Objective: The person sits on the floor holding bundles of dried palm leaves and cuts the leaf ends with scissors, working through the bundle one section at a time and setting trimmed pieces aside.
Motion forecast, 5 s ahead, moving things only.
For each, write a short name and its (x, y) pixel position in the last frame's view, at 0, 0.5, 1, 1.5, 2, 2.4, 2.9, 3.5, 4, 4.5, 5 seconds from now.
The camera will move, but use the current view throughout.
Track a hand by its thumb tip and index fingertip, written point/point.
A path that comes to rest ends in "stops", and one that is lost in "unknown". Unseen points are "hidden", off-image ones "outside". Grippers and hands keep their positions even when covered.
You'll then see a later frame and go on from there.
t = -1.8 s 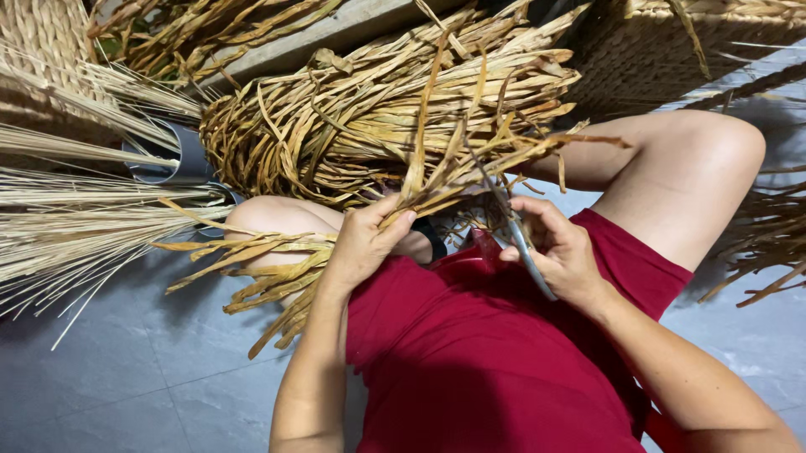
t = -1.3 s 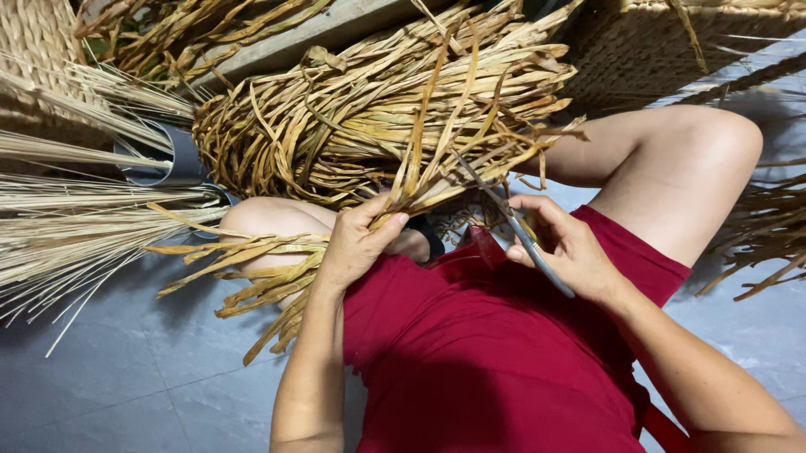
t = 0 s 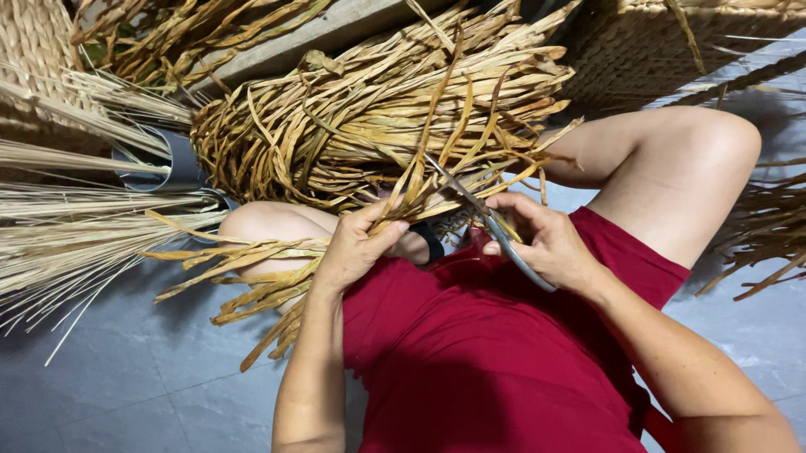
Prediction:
metal scissors: (486, 216) (541, 240) (483, 224) (502, 216) (538, 213) (536, 214) (553, 211) (495, 221) (528, 223) (506, 201) (552, 202)
bundle of dried palm leaves: (374, 229) (346, 211) (349, 210) (335, 212) (325, 209) (321, 211) (320, 213) (324, 220) (311, 213) (314, 217) (306, 212)
left hand: (403, 226)/(409, 200) (360, 188)/(370, 197) (366, 187)/(375, 196) (341, 191)/(352, 201) (321, 187)/(336, 202) (315, 187)/(333, 203) (317, 190)/(336, 205) (329, 203)/(343, 211) (305, 190)/(321, 209) (308, 197)/(325, 212) (299, 193)/(318, 205)
right hand: (489, 249)/(490, 205) (521, 263)/(535, 209) (478, 255)/(482, 207) (500, 255)/(500, 213) (532, 242)/(532, 209) (531, 252)/(524, 211) (558, 250)/(547, 203) (497, 239)/(486, 222) (551, 242)/(515, 224) (538, 200)/(486, 204) (530, 224)/(549, 191)

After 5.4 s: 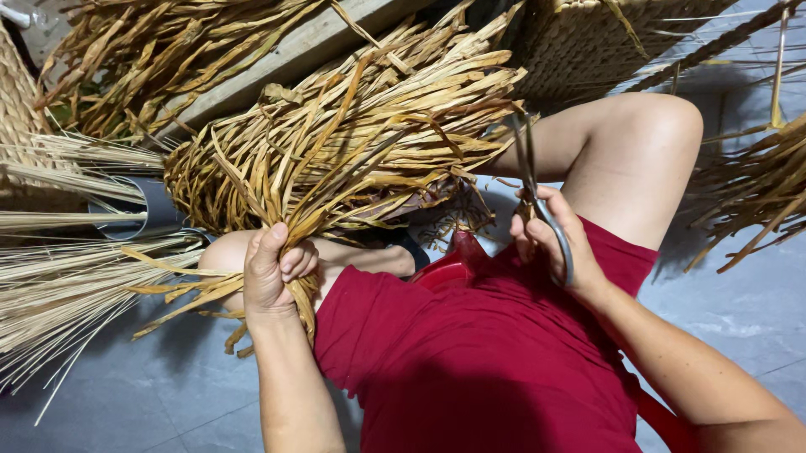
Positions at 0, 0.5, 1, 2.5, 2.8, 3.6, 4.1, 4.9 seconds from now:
metal scissors: (533, 199) (504, 188) (533, 191) (459, 242) (451, 233) (478, 222) (576, 163) (498, 189)
bundle of dried palm leaves: (286, 240) (301, 250) (285, 240) (271, 250) (274, 251) (277, 254) (308, 261) (339, 277)
left hand: (276, 224)/(295, 239) (301, 233)/(320, 236) (273, 220)/(298, 226) (252, 235)/(280, 236) (257, 235)/(285, 236) (264, 238)/(291, 240) (319, 257)/(335, 252) (365, 287)/(381, 276)
right hand: (530, 223)/(521, 196) (504, 213)/(494, 179) (539, 201)/(518, 194) (459, 237)/(444, 251) (446, 225)/(438, 239) (471, 210)/(457, 233) (571, 167)/(559, 165) (495, 202)/(484, 198)

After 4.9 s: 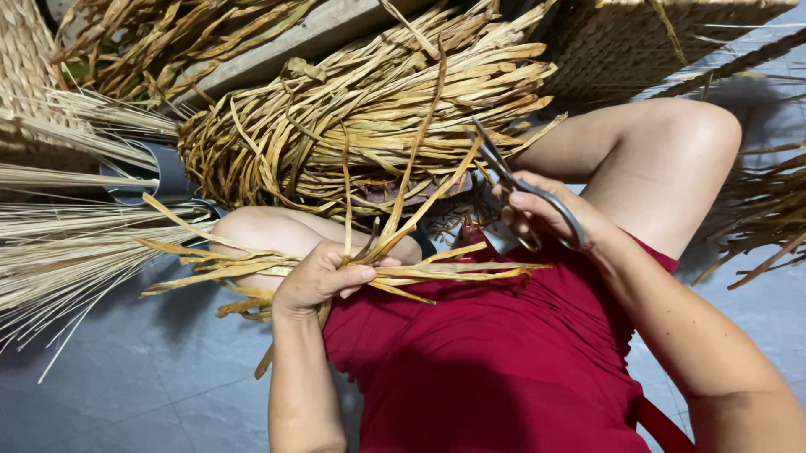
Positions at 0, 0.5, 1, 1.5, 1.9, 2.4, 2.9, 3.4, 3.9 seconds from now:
metal scissors: (514, 186) (542, 185) (548, 161) (493, 131) (534, 110) (482, 228) (513, 222) (472, 180) (477, 164)
bundle of dried palm leaves: (346, 262) (346, 260) (349, 260) (350, 263) (354, 253) (363, 251) (376, 257) (390, 272) (389, 268)
left hand: (372, 274)/(388, 264) (376, 268)/(390, 260) (380, 268)/(396, 259) (382, 275)/(395, 269) (393, 250)/(408, 242) (405, 236)/(417, 233) (419, 247)/(424, 237) (435, 269)/(431, 264) (432, 266)/(431, 256)
right hand: (510, 199)/(498, 195) (522, 204)/(529, 175) (538, 178)/(536, 172) (485, 139)/(485, 152) (522, 131)/(524, 124) (481, 266)/(479, 211) (495, 245)/(490, 206) (458, 206)/(447, 184) (456, 188)/(451, 171)

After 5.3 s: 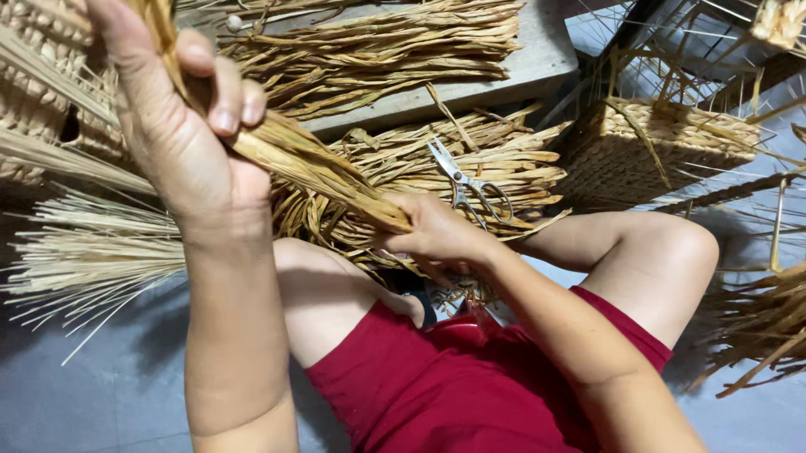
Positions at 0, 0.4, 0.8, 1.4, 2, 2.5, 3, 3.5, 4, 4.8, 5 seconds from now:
metal scissors: (462, 184) (462, 184) (462, 184) (462, 184) (462, 184) (461, 192) (459, 198) (480, 200) (559, 184) (590, 182) (579, 180)
bundle of dried palm leaves: (283, 148) (317, 59) (346, 37) (360, 54) (375, 53) hidden hidden hidden hidden hidden hidden
left hand: (107, 39)/(176, 51) outside (220, 6)/(238, 9) (351, 45)/outside (389, 97)/(369, 37) (404, 93)/(398, 96) (393, 182)/(362, 148) (377, 173)/(372, 153) (346, 179)/(355, 146) (292, 281)/(285, 281) (322, 372)/(302, 359)
right hand: (382, 247)/(377, 223) (452, 85)/(471, 64) (420, 34)/outside (410, 64)/(415, 14) (420, 60)/(421, 11) (472, 240)/(478, 209) (471, 237)/(472, 200) (489, 228)/(491, 202) (559, 218)/(564, 198) (572, 208)/(588, 187) (564, 208)/(581, 186)

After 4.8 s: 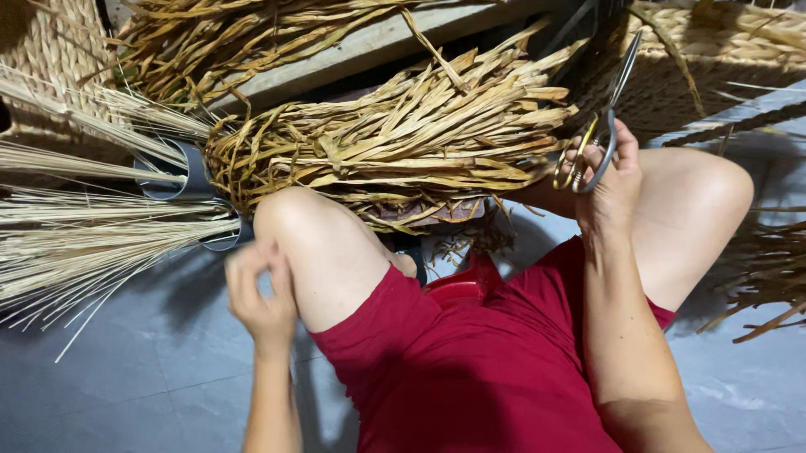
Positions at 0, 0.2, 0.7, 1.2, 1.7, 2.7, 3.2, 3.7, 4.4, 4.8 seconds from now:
metal scissors: (607, 116) (595, 115) (601, 121) (575, 143) (603, 159) (502, 232) (479, 232) (544, 203) (538, 191) (485, 216)
small bunch of dried palm leaf strips: hidden hidden hidden hidden (427, 172) (442, 209) (455, 217) (424, 196) (416, 168) (424, 194)
left hand: (282, 253)/(275, 253) (328, 334)/(306, 323) (290, 270)/(280, 273) (442, 192)/(445, 180) (428, 184)/(430, 173) (439, 220)/(456, 218) (459, 228)/(468, 232) (445, 198)/(443, 195) (436, 164)/(433, 158) (445, 190)/(452, 186)
right hand: (586, 145)/(607, 118) (577, 147)/(598, 118) (580, 150)/(602, 122) (573, 175)/(582, 145) (569, 177)/(581, 146) (470, 245)/(495, 191) (454, 261)/(477, 207) (519, 219)/(523, 188) (510, 201)/(520, 178) (462, 234)/(479, 192)

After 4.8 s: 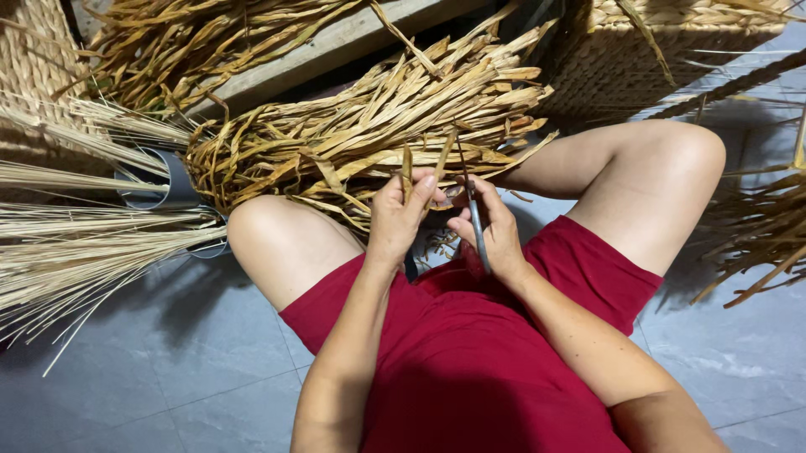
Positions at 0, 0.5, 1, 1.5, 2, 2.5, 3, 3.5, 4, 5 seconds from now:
metal scissors: (472, 204) (476, 198) (506, 174) (501, 173) (500, 174) (535, 125) (496, 166) (448, 202) (451, 214) (491, 173)
small bunch of dried palm leaf strips: (409, 186) (429, 193) (401, 117) (392, 121) (381, 130) (386, 200) (393, 196) (398, 199) (392, 200) (372, 122)
left hand: (429, 181)/(436, 176) (447, 187)/(457, 188) (423, 113)/(410, 113) (407, 120)/(394, 112) (392, 130)/(383, 126) (393, 202)/(385, 191) (414, 193)/(416, 183) (417, 197)/(425, 195) (408, 193)/(413, 197) (389, 121)/(374, 112)
right hand: (450, 223)/(464, 180) (454, 217)/(468, 183) (484, 187)/(489, 169) (480, 187)/(483, 170) (480, 185)/(485, 166) (484, 160)/(510, 113) (455, 205)/(477, 146) (428, 238)/(448, 177) (432, 239)/(446, 183) (472, 186)/(474, 165)

